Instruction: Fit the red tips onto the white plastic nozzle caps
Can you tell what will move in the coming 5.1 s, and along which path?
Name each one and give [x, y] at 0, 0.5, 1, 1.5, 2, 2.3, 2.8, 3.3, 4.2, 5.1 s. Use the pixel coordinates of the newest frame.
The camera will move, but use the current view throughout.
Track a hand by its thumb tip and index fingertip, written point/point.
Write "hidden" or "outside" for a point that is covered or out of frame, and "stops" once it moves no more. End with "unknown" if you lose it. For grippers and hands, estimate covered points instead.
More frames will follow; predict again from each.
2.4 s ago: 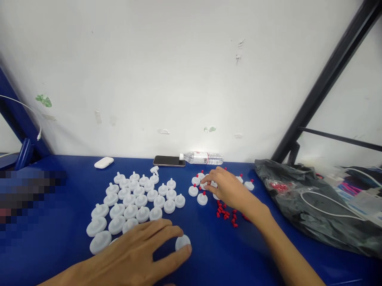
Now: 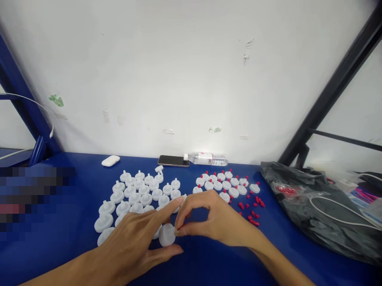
white nozzle cap: [167, 234] [194, 198] [213, 171] [224, 164] [218, 186] [210, 192] stops
white nozzle cap: [185, 201] [185, 201] [185, 201] [185, 201] [185, 201] [185, 201] [185, 201] [185, 201] [169, 221] [170, 225]
small red tip: [197, 202] [176, 247] hidden hidden hidden [209, 192] [209, 192] hidden hidden hidden
left hand: [178, 245]/[181, 198] [163, 237]/[183, 226] [154, 229]/[176, 222] [156, 221]/[178, 219] [156, 222]/[176, 221] [155, 223]/[176, 221] [155, 222]/[176, 222] [163, 218]/[180, 216] [166, 221]/[177, 209] [168, 228]/[180, 213]
right hand: [176, 234]/[175, 233] [177, 279]/[159, 217] [204, 179]/[201, 168] [218, 158]/[218, 164] [213, 177]/[215, 185] [212, 182]/[213, 187] [222, 188]/[223, 191] [216, 181]/[217, 185] [191, 196]/[188, 197] [249, 205]/[242, 208]

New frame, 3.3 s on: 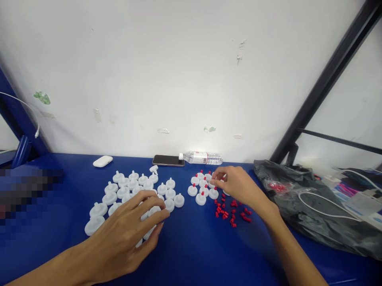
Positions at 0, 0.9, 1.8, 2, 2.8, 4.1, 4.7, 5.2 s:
white nozzle cap: [179, 200] [161, 222] [163, 226] [163, 226] [162, 223] [165, 251] [190, 212] [193, 221]
white nozzle cap: hidden hidden hidden hidden hidden hidden [148, 232] [158, 232]
left hand: [156, 219]/[173, 217] [159, 222]/[170, 209] [161, 229]/[173, 213] [161, 229]/[173, 214] [162, 227]/[171, 210] [148, 254]/[165, 258] [158, 220]/[156, 227] [162, 236]/[164, 231]
right hand: [210, 180]/[211, 184] [185, 196]/[182, 197] [242, 203]/[235, 206] [238, 201]/[230, 200] [188, 216]/[187, 212] outside/[141, 254] [184, 217]/[187, 216] [222, 210]/[219, 207]

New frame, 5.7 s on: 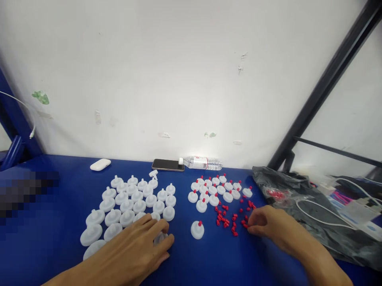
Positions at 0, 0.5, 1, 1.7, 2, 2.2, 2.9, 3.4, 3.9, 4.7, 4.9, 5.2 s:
white nozzle cap: [160, 239] [167, 239] [162, 240] [164, 246] [213, 210] [234, 202] [207, 244] stops
white nozzle cap: hidden hidden hidden hidden [130, 250] [137, 246] [156, 237] [160, 237] [167, 245] [171, 280] [190, 251] [227, 208]
small red tip: hidden hidden [170, 248] [200, 227] [212, 218] [212, 223] [212, 237] stops
small red tip: hidden hidden hidden hidden hidden hidden hidden hidden [196, 248] [193, 273] [192, 282] [230, 222]
left hand: [162, 245]/[170, 247] [170, 250]/[185, 219] [167, 252]/[179, 207] unknown

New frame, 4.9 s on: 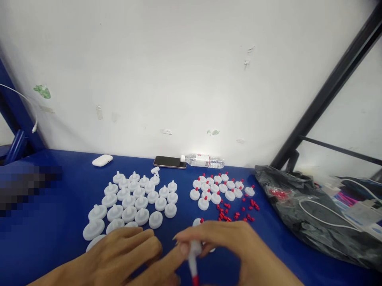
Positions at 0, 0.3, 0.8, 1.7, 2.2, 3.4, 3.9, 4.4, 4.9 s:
white nozzle cap: [193, 249] [231, 207] [234, 199] [214, 221] stops
white nozzle cap: [155, 220] [155, 219] [160, 215] [176, 243] [175, 241] [168, 230] [167, 239] [166, 250] [179, 237]
small red tip: [195, 280] [234, 221] [226, 218] [217, 215] stops
small red tip: hidden hidden hidden hidden hidden [185, 230] [191, 264] [186, 250] [186, 259]
right hand: outside/[176, 237] [223, 223]/[221, 199] [223, 207]/[224, 194] [223, 208]/[218, 212] [226, 221]/[221, 222] [182, 232]/[181, 232] [175, 266]/[172, 238] [175, 271]/[165, 235] [172, 285]/[177, 244]

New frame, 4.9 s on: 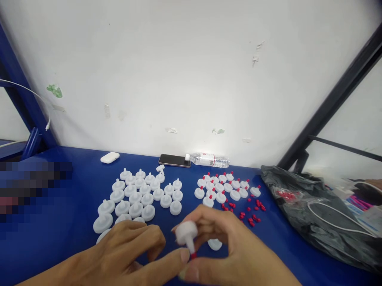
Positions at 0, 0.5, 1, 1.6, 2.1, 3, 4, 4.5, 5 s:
white nozzle cap: [218, 220] [218, 220] [218, 220] [218, 220] [207, 210] stops
white nozzle cap: [186, 233] [257, 187] [244, 188] [231, 239] [215, 223] stops
white nozzle cap: [175, 207] [175, 207] [175, 207] [175, 207] [175, 207] [179, 214] [175, 233] [178, 233] [176, 238]
small red tip: [222, 214] [222, 214] [222, 214] [222, 214] [210, 205] stops
small red tip: [193, 255] hidden hidden hidden [218, 217] stops
small red tip: hidden hidden hidden hidden hidden hidden [234, 223] [207, 223] [190, 238]
left hand: [151, 253]/[184, 255] [163, 232]/[182, 226] [164, 232]/[181, 224] [164, 234]/[185, 227] [163, 235]/[184, 228] [170, 230]/[188, 223] [171, 238]/[179, 228] [176, 235]/[191, 220] [177, 241]/[184, 228]
right hand: [180, 279]/[184, 240] [246, 181]/[240, 179] [234, 186]/[231, 183] [226, 235]/[225, 224] [222, 228]/[213, 212] [324, 183]/[336, 229] [238, 224]/[239, 231] [203, 225]/[201, 228] [186, 244]/[184, 243]

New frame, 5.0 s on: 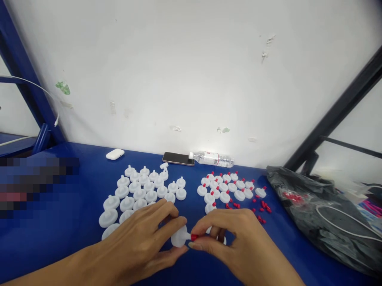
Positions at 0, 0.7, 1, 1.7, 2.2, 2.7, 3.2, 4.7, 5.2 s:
white nozzle cap: [180, 236] [180, 221] [177, 225] [196, 217] stops
white nozzle cap: [170, 198] [170, 198] [170, 198] [170, 198] [172, 204] [169, 216] [176, 231] [182, 220] [180, 220]
small red tip: [195, 237] hidden hidden [195, 209] stops
small red tip: hidden hidden hidden hidden hidden [246, 219] [246, 221] [184, 229] hidden
left hand: [181, 239]/[188, 226] [180, 235]/[194, 212] [184, 244]/[197, 230] [162, 209]/[165, 214] [166, 215]/[181, 200] [166, 217]/[176, 214] [173, 240]/[202, 222] [177, 223]/[192, 210] [190, 238]/[191, 209]
right hand: [190, 243]/[188, 242] [183, 234]/[173, 235] [182, 238]/[171, 240] [205, 214]/[198, 211] [258, 223]/[253, 221] [252, 224]/[247, 226] [252, 223]/[247, 226] [182, 230]/[177, 232] [182, 232]/[172, 238]

